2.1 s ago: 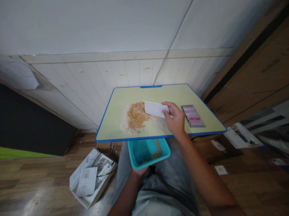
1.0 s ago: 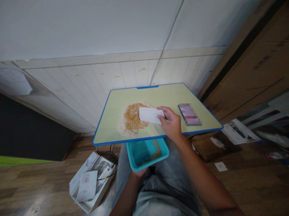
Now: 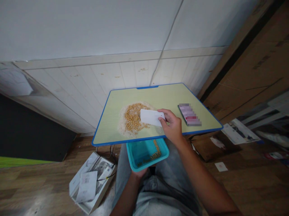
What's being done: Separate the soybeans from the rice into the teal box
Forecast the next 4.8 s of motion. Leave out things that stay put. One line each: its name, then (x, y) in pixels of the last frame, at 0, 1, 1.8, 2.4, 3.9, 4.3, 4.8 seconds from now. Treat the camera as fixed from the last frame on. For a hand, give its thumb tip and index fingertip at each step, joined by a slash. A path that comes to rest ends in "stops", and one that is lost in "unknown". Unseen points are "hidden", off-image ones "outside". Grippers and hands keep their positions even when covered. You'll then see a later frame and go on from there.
white plastic scraper card: (152, 118) (149, 119) (156, 119) (155, 121) (154, 129) (154, 130) (153, 123)
right hand: (158, 118)/(156, 112) (155, 121)/(152, 114) (161, 119)/(159, 114) (161, 121)/(160, 116) (159, 127)/(160, 123) (159, 128)/(160, 124) (159, 122)/(159, 118)

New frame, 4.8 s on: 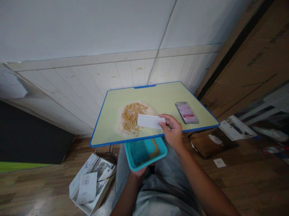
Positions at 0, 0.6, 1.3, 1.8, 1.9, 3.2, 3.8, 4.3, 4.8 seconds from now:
white plastic scraper card: (151, 122) (147, 126) (149, 129) (150, 129) (149, 129) (155, 121) (156, 119) (160, 120) (158, 122)
right hand: (157, 121)/(156, 118) (153, 124)/(151, 121) (154, 125)/(153, 122) (155, 126)/(155, 123) (154, 126)/(154, 122) (159, 122)/(159, 117) (161, 121)/(162, 115) (166, 121)/(166, 116) (164, 122)/(164, 117)

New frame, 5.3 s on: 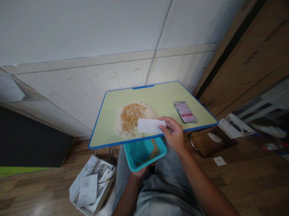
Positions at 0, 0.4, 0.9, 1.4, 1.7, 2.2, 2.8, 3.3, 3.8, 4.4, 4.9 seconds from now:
white plastic scraper card: (151, 126) (151, 129) (152, 128) (158, 118) (155, 122) (151, 128) (158, 121) (156, 123) (161, 118) (152, 126) (148, 125)
right hand: (157, 125)/(157, 121) (156, 127)/(156, 123) (158, 125)/(158, 121) (163, 119)/(163, 114) (161, 121)/(161, 116) (157, 125)/(157, 121) (163, 121)/(166, 117) (161, 121)/(162, 117) (165, 120)/(174, 118) (153, 127)/(157, 122) (151, 126)/(154, 122)

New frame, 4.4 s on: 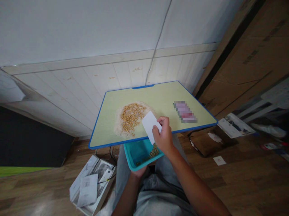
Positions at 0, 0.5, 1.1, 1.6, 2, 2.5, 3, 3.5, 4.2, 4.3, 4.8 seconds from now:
white plastic scraper card: (151, 126) (148, 124) (156, 124) (162, 120) (164, 118) (162, 118) (161, 120) (160, 121) (157, 122) (157, 122) (157, 119)
right hand: (153, 127)/(156, 122) (150, 126)/(153, 122) (157, 127)/(161, 123) (165, 122)/(171, 119) (166, 118)/(171, 112) (163, 120)/(167, 113) (162, 121)/(166, 114) (161, 121)/(164, 114) (159, 122)/(160, 116) (158, 122)/(160, 115) (159, 118)/(158, 114)

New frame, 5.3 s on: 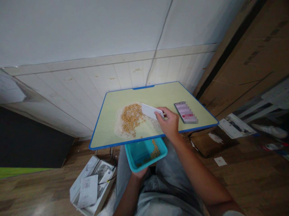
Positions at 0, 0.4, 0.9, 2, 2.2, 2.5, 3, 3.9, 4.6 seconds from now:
white plastic scraper card: (152, 112) (151, 112) (149, 113) (145, 120) (144, 122) (145, 122) (149, 124) (151, 130) (165, 129)
right hand: (155, 113)/(152, 112) (154, 112)/(152, 112) (152, 113)/(150, 113) (148, 117)/(147, 118) (148, 118)/(147, 120) (148, 119)/(148, 120) (151, 120)/(151, 122) (154, 124)/(155, 125) (169, 126)/(169, 127)

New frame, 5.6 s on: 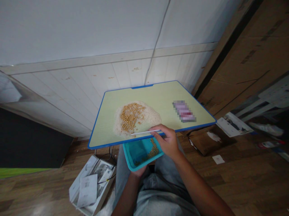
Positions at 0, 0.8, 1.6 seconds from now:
white plastic scraper card: (146, 133) (160, 128) (162, 127)
right hand: (149, 130)/(147, 133) (164, 128)/(164, 129) (169, 128)/(173, 124)

